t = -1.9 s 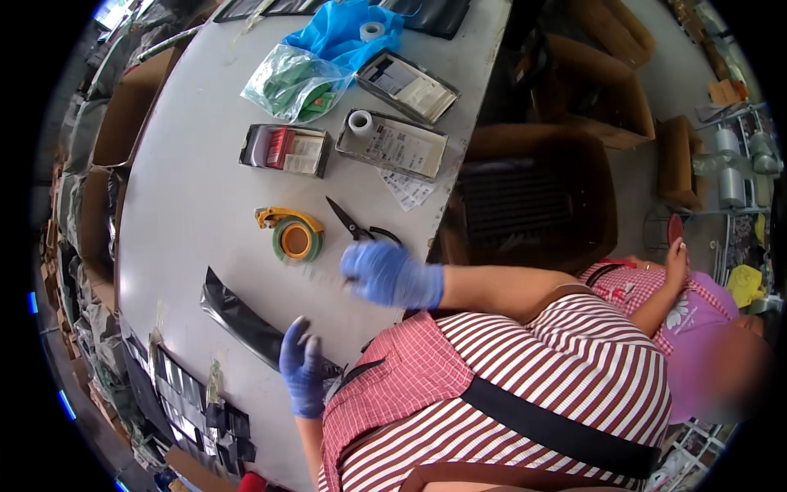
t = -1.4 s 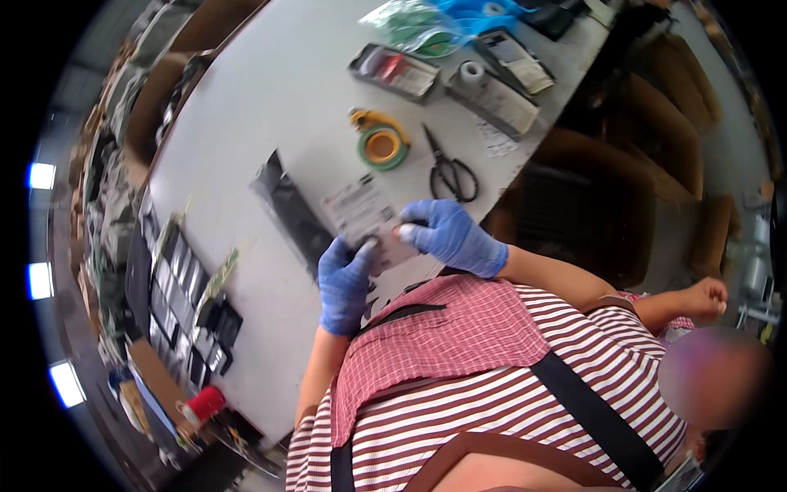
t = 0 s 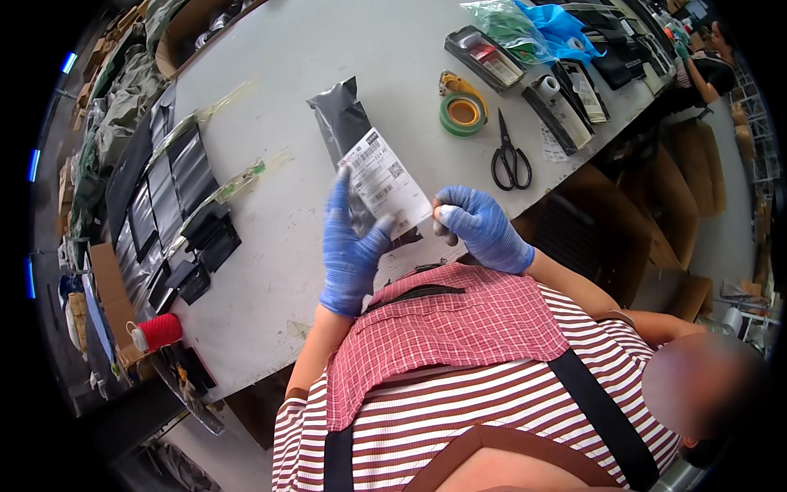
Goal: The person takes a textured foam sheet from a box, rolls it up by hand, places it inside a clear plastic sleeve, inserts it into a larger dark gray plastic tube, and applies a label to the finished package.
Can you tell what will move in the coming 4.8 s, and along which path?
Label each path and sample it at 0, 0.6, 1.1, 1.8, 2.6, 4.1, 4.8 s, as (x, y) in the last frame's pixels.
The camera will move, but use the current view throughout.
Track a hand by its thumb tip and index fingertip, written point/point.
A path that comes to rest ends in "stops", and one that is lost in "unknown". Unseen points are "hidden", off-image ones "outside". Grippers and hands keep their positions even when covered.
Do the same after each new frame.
dark gray plastic package: (349, 138) (349, 138) (349, 138) (349, 138) (349, 138) (357, 157) (351, 157)
white printed shipping label: (385, 182) (431, 188) (433, 187) (426, 199) (419, 212) (355, 159) (349, 152)
left hand: (384, 214)/(357, 172) (416, 225)/(416, 208) (407, 221)/(413, 211) (415, 219)/(419, 208) (407, 213)/(412, 216) (403, 199)/(403, 183) (355, 207)/(318, 181)
right hand: (439, 212)/(432, 218) (427, 212)/(418, 217) (422, 217)/(419, 217) (428, 215)/(423, 214) (431, 224)/(431, 220) (502, 268)/(511, 270) (457, 122)/(464, 114)

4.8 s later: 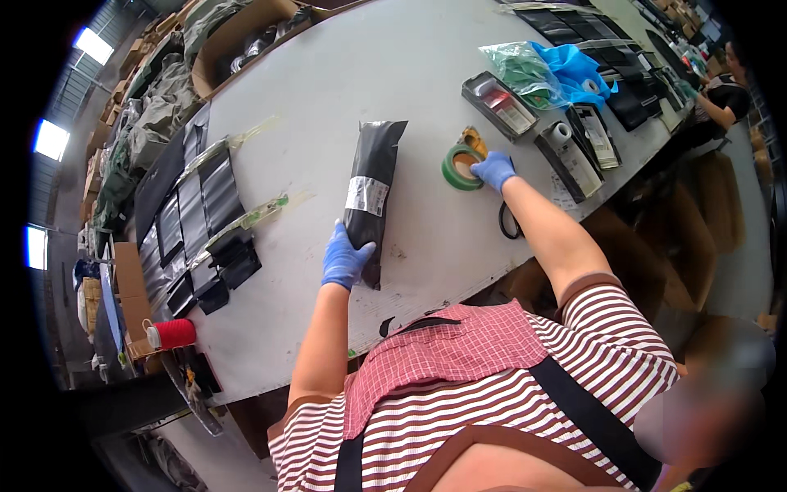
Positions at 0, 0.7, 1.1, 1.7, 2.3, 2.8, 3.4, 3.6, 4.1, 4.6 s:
dark gray plastic package: (368, 199) (364, 206) (364, 206) (338, 188) (330, 186) (325, 186) (359, 232) (324, 177) hidden hidden
white printed shipping label: (366, 194) (364, 193) (364, 193) (352, 183) (341, 174) (321, 177) (353, 225) (319, 171) hidden hidden
yellow tape dispenser with green tape roll: (465, 161) (431, 281) (418, 270) (349, 251) (374, 246) (437, 215) (440, 156) stops
left hand: (369, 247)/(336, 219) (384, 270)/(394, 279) (344, 258)/(328, 249) (331, 261)/(323, 238) (340, 254)/(332, 239) (311, 242)/(299, 237) (360, 235)/(371, 233) (321, 188)/(327, 179) (308, 229)/(312, 217) (422, 269)/(431, 257)
right hand: (472, 169)/(481, 161) (453, 300)/(456, 259) (439, 286)/(442, 254) (381, 267)/(365, 229) (395, 253)/(384, 227) (437, 200)/(439, 187) (388, 286)/(388, 267) (351, 239)/(356, 206) (367, 292)/(370, 284) (421, 290)/(426, 284)

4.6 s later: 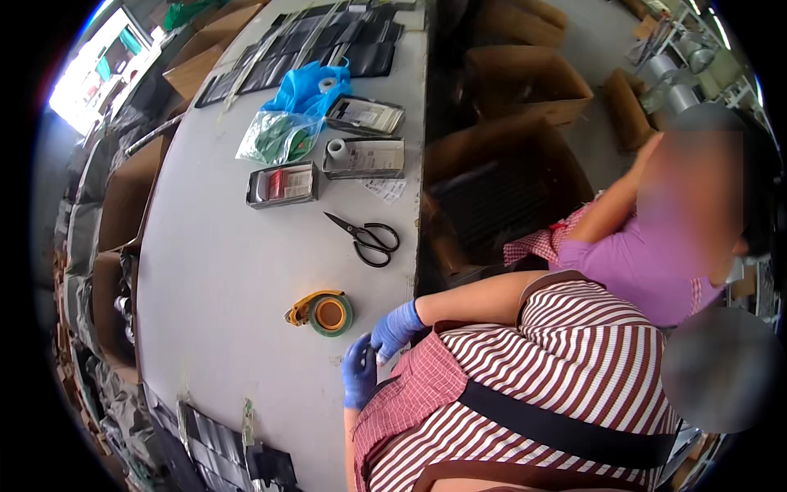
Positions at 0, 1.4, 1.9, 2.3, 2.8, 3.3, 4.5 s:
left hand: (367, 350)/(363, 336) (344, 308)/(325, 291) (340, 311)/(322, 293) (339, 313)/(321, 295) (339, 317)/(320, 298) (339, 319)/(320, 299) (337, 312)/(318, 296)
right hand: (378, 366)/(380, 355) (390, 237)/(383, 220) (387, 239)/(378, 222) (384, 241)/(375, 222) (384, 243)/(376, 221) (382, 242)/(376, 223) (377, 238)/(383, 211)

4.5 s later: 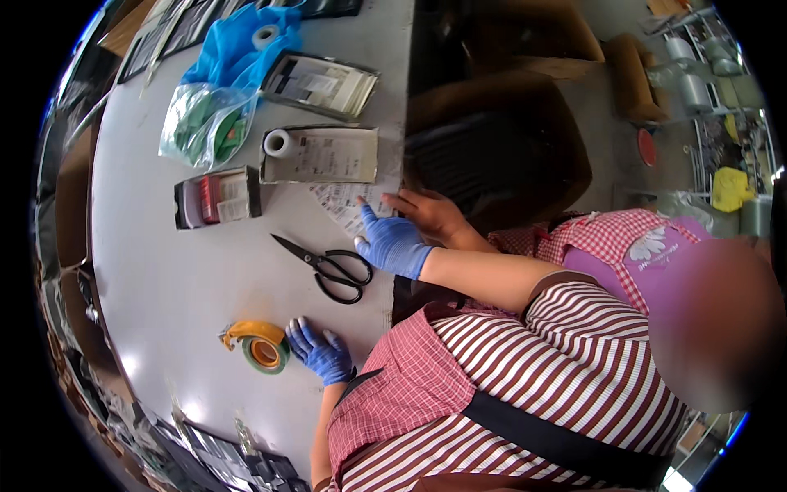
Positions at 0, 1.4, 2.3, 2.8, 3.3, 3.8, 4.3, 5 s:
right hand: (361, 239)/(363, 198) (362, 247)/(354, 227) (360, 247)/(353, 223) (347, 257)/(339, 235) (338, 264)/(334, 225) (342, 265)/(341, 225) (339, 258)/(329, 229) (345, 293)/(326, 269)

